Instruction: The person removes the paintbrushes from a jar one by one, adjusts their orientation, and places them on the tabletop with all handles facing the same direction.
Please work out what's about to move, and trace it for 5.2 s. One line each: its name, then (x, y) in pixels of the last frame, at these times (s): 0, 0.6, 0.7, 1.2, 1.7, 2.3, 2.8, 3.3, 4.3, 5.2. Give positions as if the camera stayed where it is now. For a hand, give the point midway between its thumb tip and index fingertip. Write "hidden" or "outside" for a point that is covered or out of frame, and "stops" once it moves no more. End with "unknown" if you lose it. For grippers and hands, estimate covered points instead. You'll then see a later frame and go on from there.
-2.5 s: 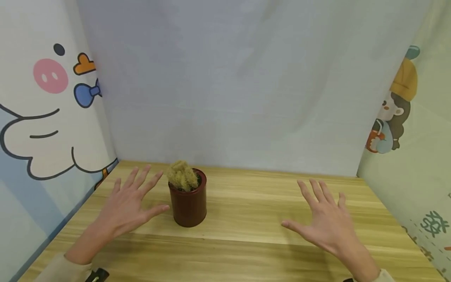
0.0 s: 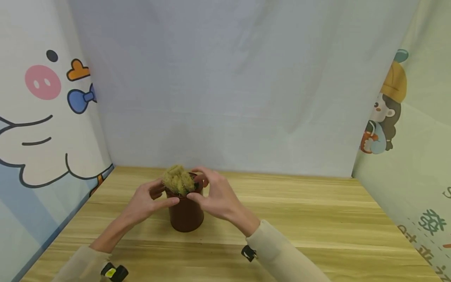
wide yellow-handled paintbrush: hidden hidden hidden (189, 179) (188, 180) (188, 176) (188, 178) (188, 178) (190, 164) (215, 150)
right hand: (189, 180) (188, 179) (188, 178) (190, 172) (189, 174) (188, 167) (188, 169) (189, 169) (192, 147) (219, 133)

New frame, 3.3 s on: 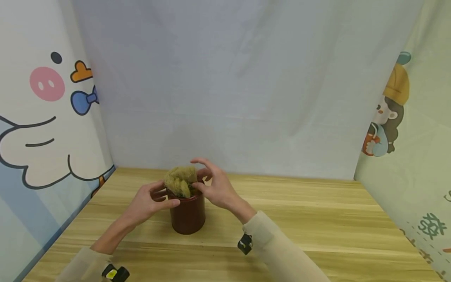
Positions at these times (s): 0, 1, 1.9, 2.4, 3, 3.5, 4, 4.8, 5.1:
wide yellow-handled paintbrush: (190, 179) (191, 165) (216, 153) (225, 171) (226, 193) (223, 200) (222, 208) (218, 212) (219, 213)
right hand: (191, 171) (195, 148) (222, 134) (229, 150) (230, 170) (226, 179) (225, 186) (222, 191) (223, 192)

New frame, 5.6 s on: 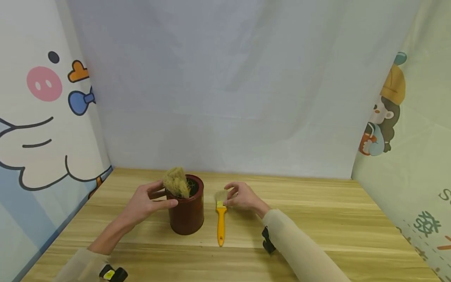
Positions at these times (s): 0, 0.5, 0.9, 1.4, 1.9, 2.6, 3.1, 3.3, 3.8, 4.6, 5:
right hand: (221, 193) (222, 193) (223, 193) (224, 190) (213, 192) (200, 192) (187, 188) (182, 188) (186, 180) (188, 179) (189, 176)

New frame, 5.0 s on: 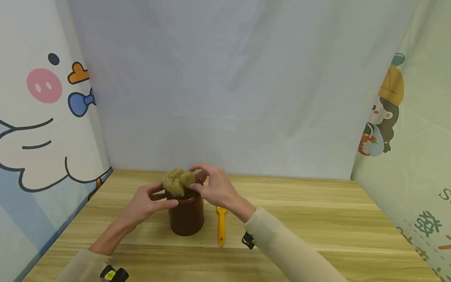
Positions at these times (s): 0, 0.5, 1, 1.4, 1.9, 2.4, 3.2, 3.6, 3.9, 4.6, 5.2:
narrow yellow-handled paintbrush: (188, 186) (189, 182) (192, 180) (192, 175) (202, 160) (224, 164) (240, 193) (240, 201) (239, 204) (240, 210) (238, 213)
right hand: (188, 177) (189, 171) (190, 167) (192, 158) (203, 139) (224, 144) (237, 171) (237, 178) (237, 182) (237, 189) (235, 193)

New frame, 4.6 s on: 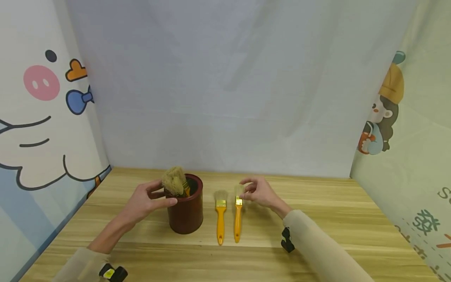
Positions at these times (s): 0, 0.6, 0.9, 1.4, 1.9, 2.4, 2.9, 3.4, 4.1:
narrow yellow-handled paintbrush: (239, 209) (237, 211) (236, 212) (237, 212) (237, 212) (237, 218) stops
right hand: (236, 188) (234, 192) (234, 193) (233, 194) (234, 194) (236, 192) (235, 182) (225, 182) (208, 187)

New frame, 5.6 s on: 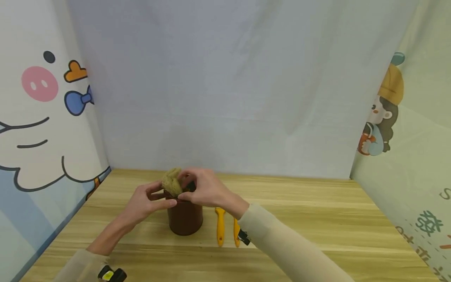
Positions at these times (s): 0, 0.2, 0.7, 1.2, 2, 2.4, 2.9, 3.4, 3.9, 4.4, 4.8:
medium yellow-handled paintbrush: hidden hidden hidden (181, 187) (181, 188) (182, 187) (186, 181) (187, 173) (190, 165) (203, 162) (221, 174)
right hand: (178, 186) (177, 186) (178, 186) (181, 180) (181, 182) (182, 179) (184, 169) (186, 156) (190, 144) (203, 141) (220, 153)

